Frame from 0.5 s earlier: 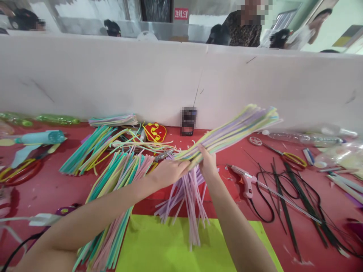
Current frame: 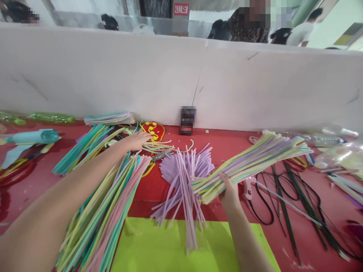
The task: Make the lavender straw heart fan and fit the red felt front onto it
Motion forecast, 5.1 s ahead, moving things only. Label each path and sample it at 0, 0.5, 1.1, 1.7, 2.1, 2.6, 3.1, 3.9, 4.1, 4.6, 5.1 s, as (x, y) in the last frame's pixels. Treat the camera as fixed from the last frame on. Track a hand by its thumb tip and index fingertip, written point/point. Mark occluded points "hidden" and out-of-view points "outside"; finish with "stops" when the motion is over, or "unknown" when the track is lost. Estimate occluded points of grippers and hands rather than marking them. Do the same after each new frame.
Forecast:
bundle of yellow, lavender and mint pipe cleaners: (250, 161) (248, 161) (248, 161) (248, 162) (249, 163) (248, 164) (247, 164) (245, 163) (244, 163) (243, 162) (241, 162)
small bunch of bent pastel pipe cleaners: (146, 145) (145, 145) (145, 144) (146, 138) (143, 140) (146, 136) (138, 123) (139, 131) (141, 131) (140, 136) (139, 138)
left hand: (141, 143)/(154, 138) (147, 147)/(153, 144) (145, 149)/(148, 147) (150, 139)/(152, 138) (147, 147)/(150, 142) (146, 137)/(148, 137) (136, 126)/(136, 124) (141, 132)/(145, 132) (142, 132)/(146, 131) (148, 137)/(145, 134) (152, 134)/(152, 135)

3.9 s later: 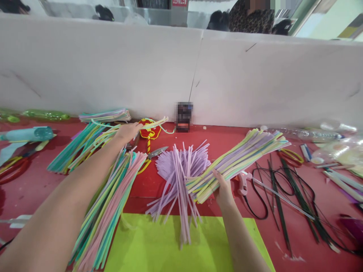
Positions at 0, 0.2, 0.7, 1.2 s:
small bunch of bent pastel pipe cleaners: (135, 128) (137, 128) (136, 133) (135, 135)
left hand: (137, 129)/(141, 128) (138, 129)/(142, 128) (144, 133)/(142, 131) (148, 131)/(148, 131)

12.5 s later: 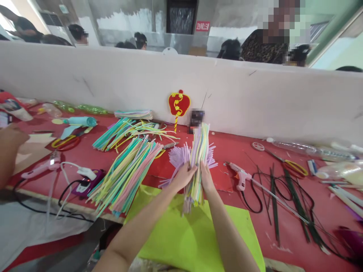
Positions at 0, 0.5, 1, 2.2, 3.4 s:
bundle of yellow, lavender and mint pipe cleaners: (198, 164) (202, 162) (207, 174) (226, 172) (234, 173)
left hand: (198, 164)/(199, 161) (197, 176)/(198, 163) (195, 174)/(196, 171) (192, 202)/(194, 205) (189, 194)/(188, 199)
right hand: (202, 160)/(197, 157) (207, 167)/(198, 160) (212, 166)/(202, 164) (230, 165)/(224, 165) (240, 168)/(235, 166)

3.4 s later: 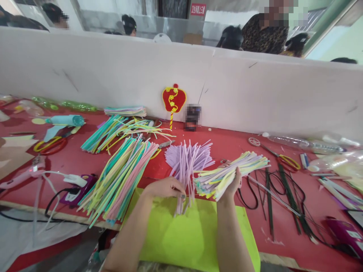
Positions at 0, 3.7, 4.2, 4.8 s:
bundle of yellow, lavender and mint pipe cleaners: (231, 174) hidden (206, 185) (213, 180)
left hand: (186, 200)/(186, 204) (173, 169)/(177, 165) (177, 173)/(177, 183) (169, 165)/(169, 167)

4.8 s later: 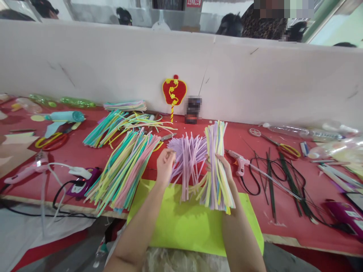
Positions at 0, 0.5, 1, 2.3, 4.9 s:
bundle of yellow, lavender and mint pipe cleaners: (217, 166) (219, 168) (191, 169) (190, 166) hidden
left hand: (173, 153)/(173, 156) (186, 159)/(188, 159) (186, 158)/(187, 161) (170, 152)/(172, 151) (196, 167)/(197, 174)
right hand: (215, 157)/(210, 158) (218, 154)/(211, 155) (196, 158)/(195, 153) (193, 179)/(195, 180) unknown

